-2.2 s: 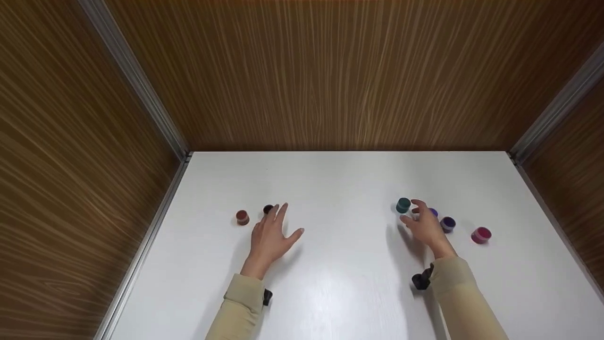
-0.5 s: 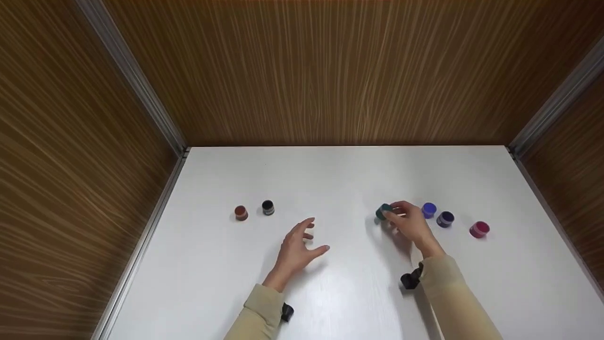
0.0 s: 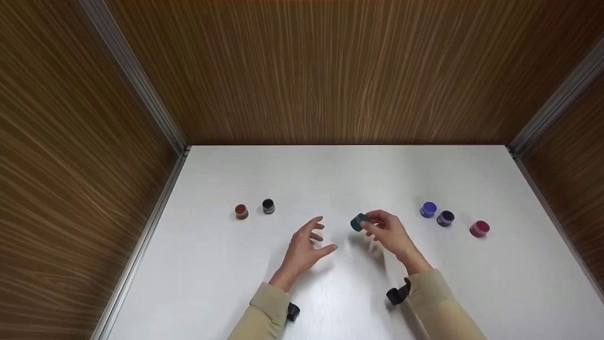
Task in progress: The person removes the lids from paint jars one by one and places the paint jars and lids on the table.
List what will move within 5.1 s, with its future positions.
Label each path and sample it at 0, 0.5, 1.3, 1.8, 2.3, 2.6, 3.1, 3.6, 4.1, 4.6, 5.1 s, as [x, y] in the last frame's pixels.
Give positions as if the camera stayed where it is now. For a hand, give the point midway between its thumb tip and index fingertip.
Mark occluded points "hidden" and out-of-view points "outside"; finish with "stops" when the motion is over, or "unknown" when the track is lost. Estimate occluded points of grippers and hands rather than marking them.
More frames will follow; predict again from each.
green paint jar: [358, 223] [349, 225] [343, 228] [340, 231] stops
green paint jar lid: [362, 219] [353, 220] [350, 224] [346, 227] stops
left hand: [335, 228] [349, 226] [350, 229] [347, 230] [348, 230] [348, 229] [350, 229] [352, 229] [346, 227] stops
right hand: [368, 218] [359, 220] [358, 219] [352, 223] [350, 223] [350, 224] [351, 225] [351, 223] stops

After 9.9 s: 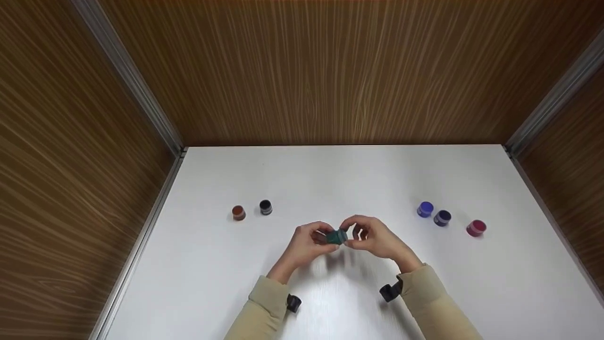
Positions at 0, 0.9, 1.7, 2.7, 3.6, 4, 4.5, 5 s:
green paint jar: [333, 237] [333, 240] [328, 232] [313, 215] [311, 203] stops
green paint jar lid: [343, 237] [343, 238] [347, 231] [351, 221] [343, 209] [338, 208] [334, 207] [331, 206]
left hand: [341, 238] [341, 240] [334, 233] [320, 215] [318, 202] stops
right hand: [348, 235] [347, 233] [351, 230] [354, 221] [347, 209] [342, 208] stops

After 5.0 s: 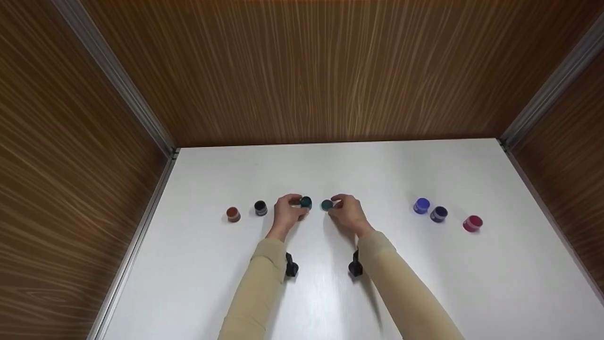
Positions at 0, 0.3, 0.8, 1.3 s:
right hand: [336, 204] [335, 203] [341, 206] [371, 223]

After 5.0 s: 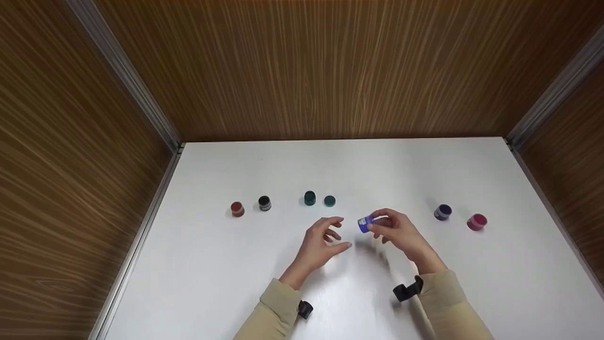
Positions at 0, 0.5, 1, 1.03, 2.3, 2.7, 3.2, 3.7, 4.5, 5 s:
bright blue paint jar: [365, 224] [354, 227] [348, 229] [348, 229] [344, 228] stops
right hand: [373, 219] [363, 223] [356, 224] [357, 224] [354, 223] stops

